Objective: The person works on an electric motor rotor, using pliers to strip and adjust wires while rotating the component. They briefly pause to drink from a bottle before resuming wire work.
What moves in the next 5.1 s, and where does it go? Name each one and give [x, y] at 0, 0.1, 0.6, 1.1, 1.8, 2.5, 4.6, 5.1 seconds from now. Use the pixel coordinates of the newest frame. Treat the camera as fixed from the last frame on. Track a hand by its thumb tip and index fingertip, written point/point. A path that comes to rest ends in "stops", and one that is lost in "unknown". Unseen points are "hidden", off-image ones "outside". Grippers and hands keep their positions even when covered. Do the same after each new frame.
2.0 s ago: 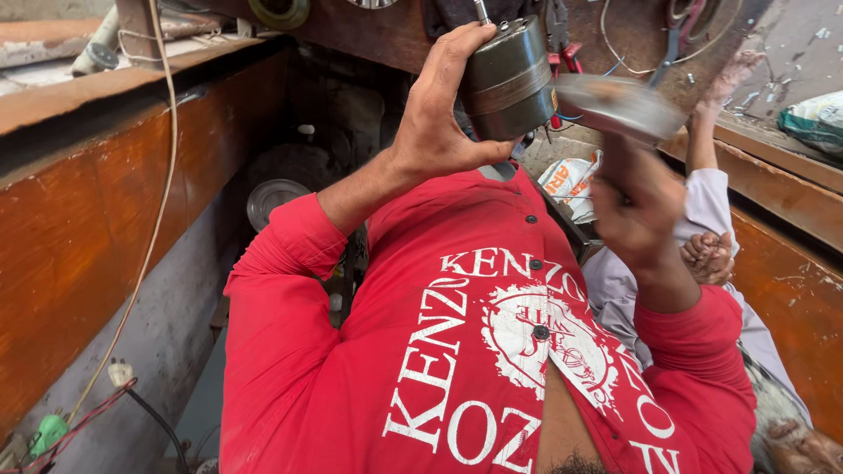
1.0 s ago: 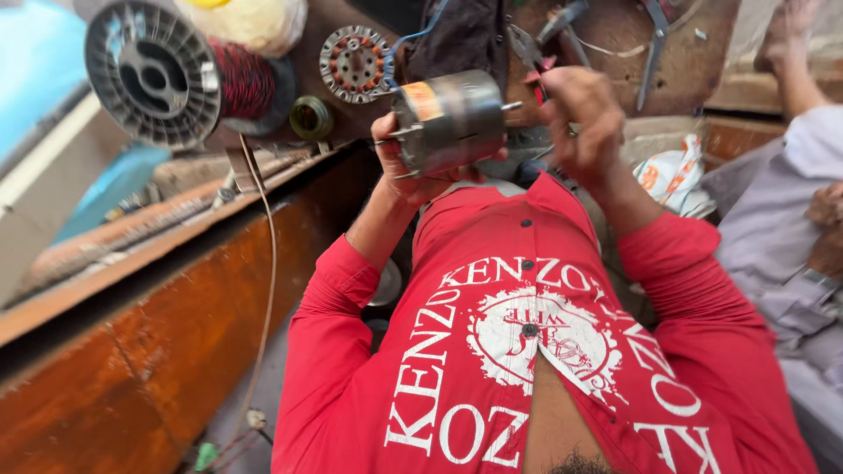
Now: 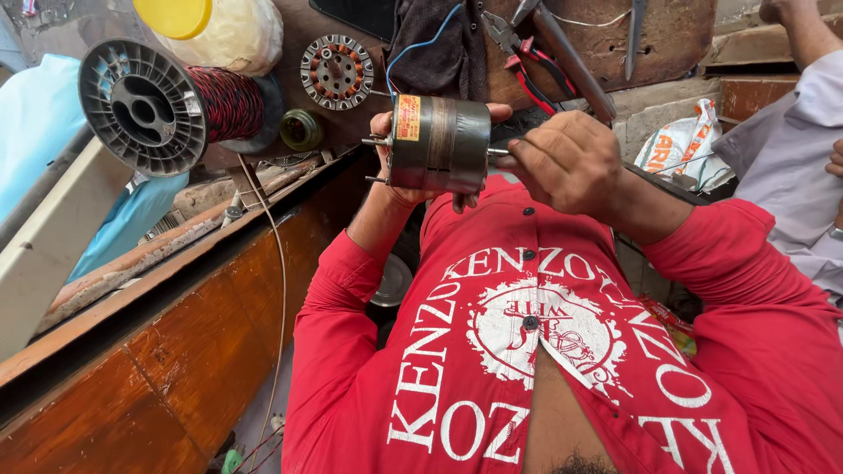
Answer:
cylindrical electric motor with lead wires: [440, 144] [439, 145] [427, 142] [421, 137] [429, 127] [451, 24] [454, 54] [454, 54]
left hand: [378, 116]/[505, 113] [376, 119]/[502, 113] [362, 119]/[485, 111] [356, 111]/[476, 107] [363, 107]/[474, 103] [450, 72]/outside [342, 160]/[308, 160] [392, 306]/[362, 286]
right hand: [503, 162]/[520, 146] [505, 147]/[515, 156] [490, 152]/[505, 152] [482, 141]/[491, 144] [493, 122]/[496, 125] [566, 98]/[561, 111] [546, 224]/[548, 215] [444, 301]/[405, 229]

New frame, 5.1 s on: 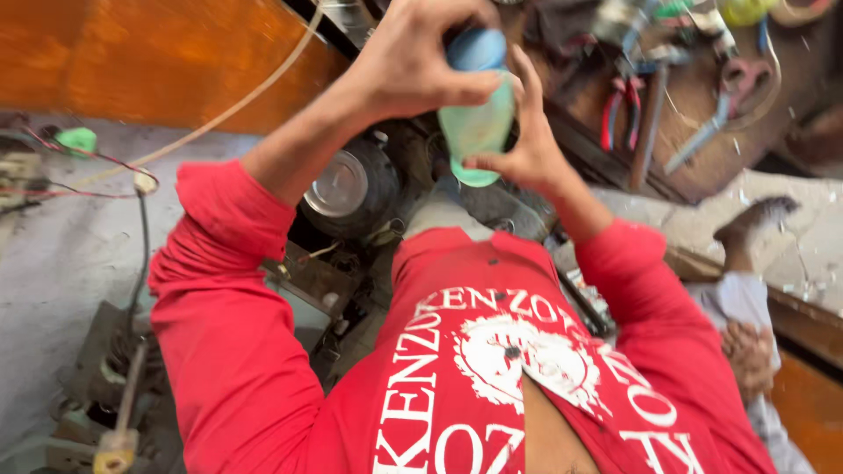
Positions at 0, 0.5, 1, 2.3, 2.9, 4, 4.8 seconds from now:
green plastic water bottle: [477, 122] [611, 153] [630, 141] [625, 105] [771, 144] outside outside
blue bottle cap: [476, 50] [734, 124] [756, 95] [454, 123] [458, 134] [449, 154] [453, 156]
left hand: [484, 85]/[476, 41] [777, 166]/[805, 94] [758, 151]/outside [477, 125]/[461, 116] [485, 135]/[465, 122] [474, 157]/[452, 143] [475, 160]/[453, 144]
right hand: [471, 168]/[515, 64] [604, 206]/[684, 136] [619, 148]/[726, 124] [631, 122]/[703, 81] [785, 141]/[832, 137] outside outside

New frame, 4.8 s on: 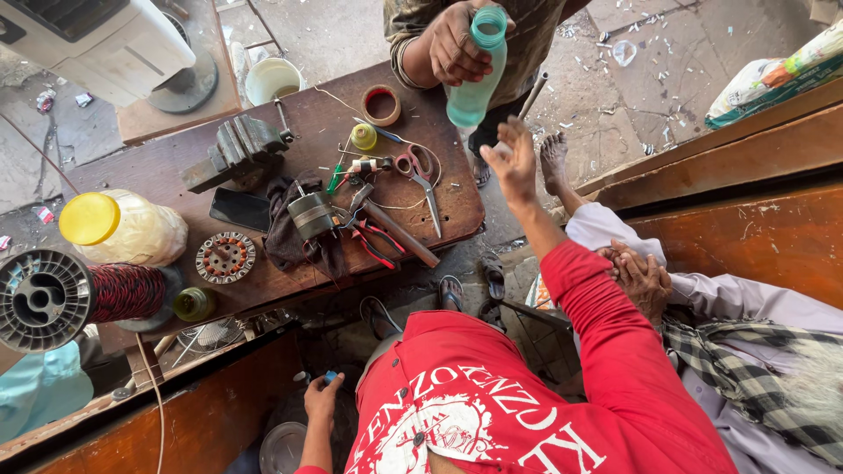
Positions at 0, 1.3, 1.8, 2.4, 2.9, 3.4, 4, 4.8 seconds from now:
cylindrical electric motor with lead wires: [311, 216] [311, 216] [311, 216] [311, 216] [311, 216] [308, 207] [319, 217] [261, 210]
blue bottle cap: [331, 378] [324, 378] [246, 285] [261, 209] [273, 146] stops
left hand: [344, 366]/[326, 367] [338, 365]/[320, 368] [259, 282]/[230, 278] [310, 145]/[307, 120] [293, 187]/[273, 157] [305, 236]/[329, 220] [280, 226]/[333, 215] [220, 213]/[250, 206]
right hand: [485, 151]/[508, 118] [469, 179]/[472, 164] [455, 220]/[453, 211] [433, 267]/[436, 259] [381, 265]/[384, 258] [371, 255]/[373, 248] [420, 281]/[420, 275] [356, 268]/[357, 260]

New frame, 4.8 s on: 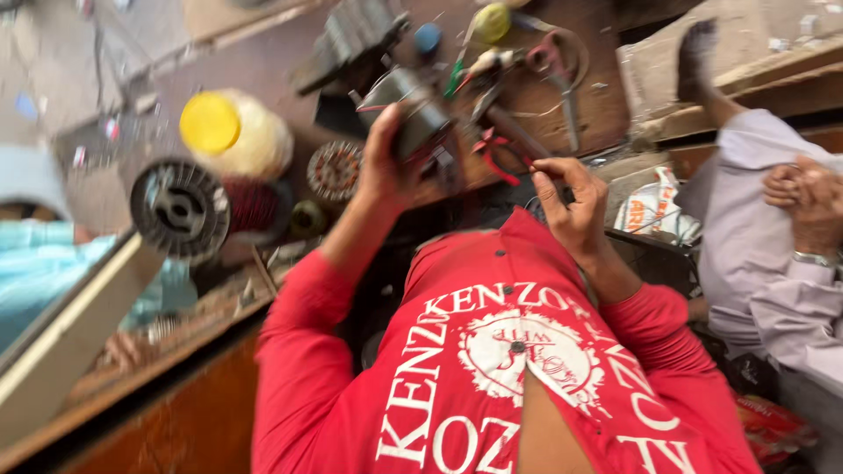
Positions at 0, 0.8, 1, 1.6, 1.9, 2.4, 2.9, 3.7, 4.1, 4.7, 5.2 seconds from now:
cylindrical electric motor with lead wires: [408, 113] [430, 117] [427, 121] [441, 155] [428, 173] [444, 186] [419, 192] [429, 182] [315, 174] [434, 155] [494, 84]
red-handled pliers: [495, 147] [495, 147] [495, 147] [495, 147] [495, 147] [495, 147] [495, 147] [495, 147] [504, 137] [535, 171] [622, 144]
left hand: [388, 113]/[412, 106] [419, 118]/[419, 105] [421, 118]/[420, 106] [447, 157]/[433, 131] [444, 188]/[414, 160] [462, 206]/[424, 170] [425, 194]/[410, 168] [438, 186]/[427, 161] [285, 199]/[329, 114] [449, 177]/[433, 122] [483, 133]/[499, 40]
right hand: [540, 180]/[541, 171] [489, 133]/[477, 147] [465, 159]/[480, 145] [453, 152]/[454, 103] [500, 139]/[491, 135] [480, 56]/[485, 45] [564, 91]/[562, 89] [518, 172]/[518, 138] [508, 173]/[511, 150] [540, 200]/[530, 186] [610, 200]/[606, 176]

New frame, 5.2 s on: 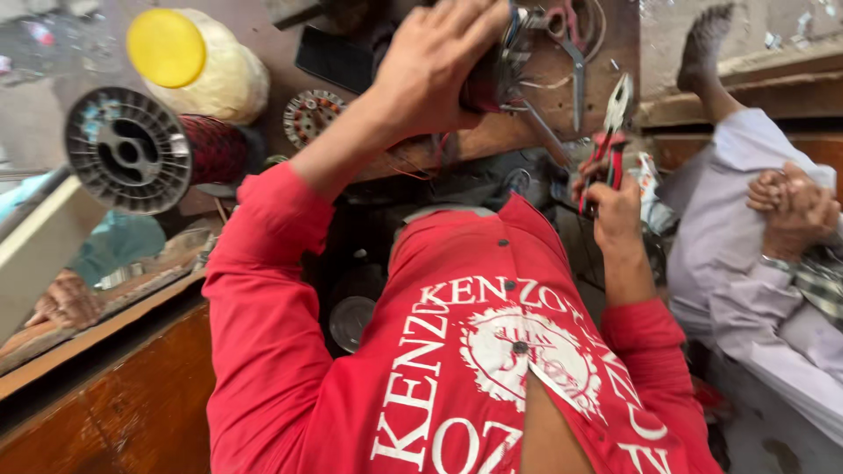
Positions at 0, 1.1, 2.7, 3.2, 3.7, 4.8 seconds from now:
cylindrical electric motor with lead wires: [490, 59] [448, 83] hidden hidden [448, 86] [441, 92]
red-handled pliers: [610, 138] [517, 140] [502, 140] [498, 134] [498, 140] [513, 153]
left hand: [471, 114]/[503, 14] [467, 88]/[433, 40] unknown
right hand: [588, 194]/[589, 170] [515, 178]/[507, 150] [511, 177]/[502, 152] [513, 178]/[502, 156] [516, 191]/[492, 179] [512, 197]/[508, 167]

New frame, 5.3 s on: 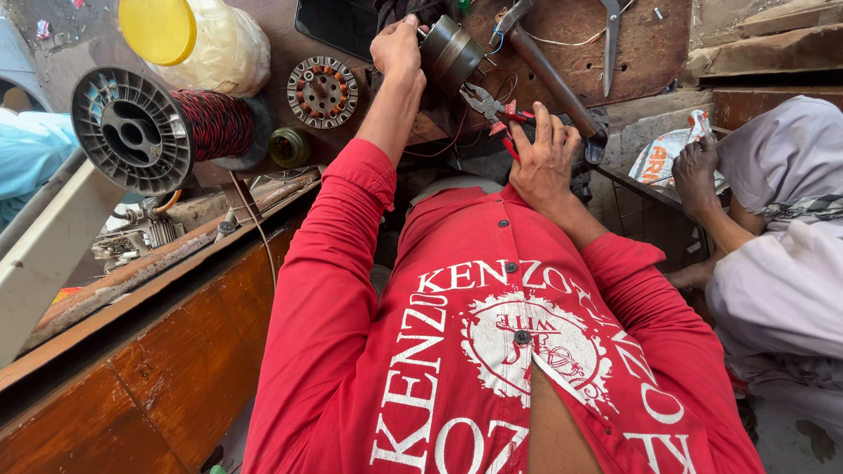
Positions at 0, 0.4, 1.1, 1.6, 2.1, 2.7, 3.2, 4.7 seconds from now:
red-handled pliers: [504, 118] [501, 122] [488, 132] [510, 130] [518, 117] [513, 110] stops
left hand: outside/[415, 4] outside outside outside/[414, 20] outside outside/[387, 2] outside/[421, 8] [413, 9]/[425, 29]
right hand: [521, 155]/[514, 123] [517, 159]/[509, 128] [508, 170]/[490, 156] [520, 169]/[512, 136] [525, 161]/[524, 125] [523, 145]/[523, 111] [524, 154]/[523, 119] [523, 147]/[519, 117]

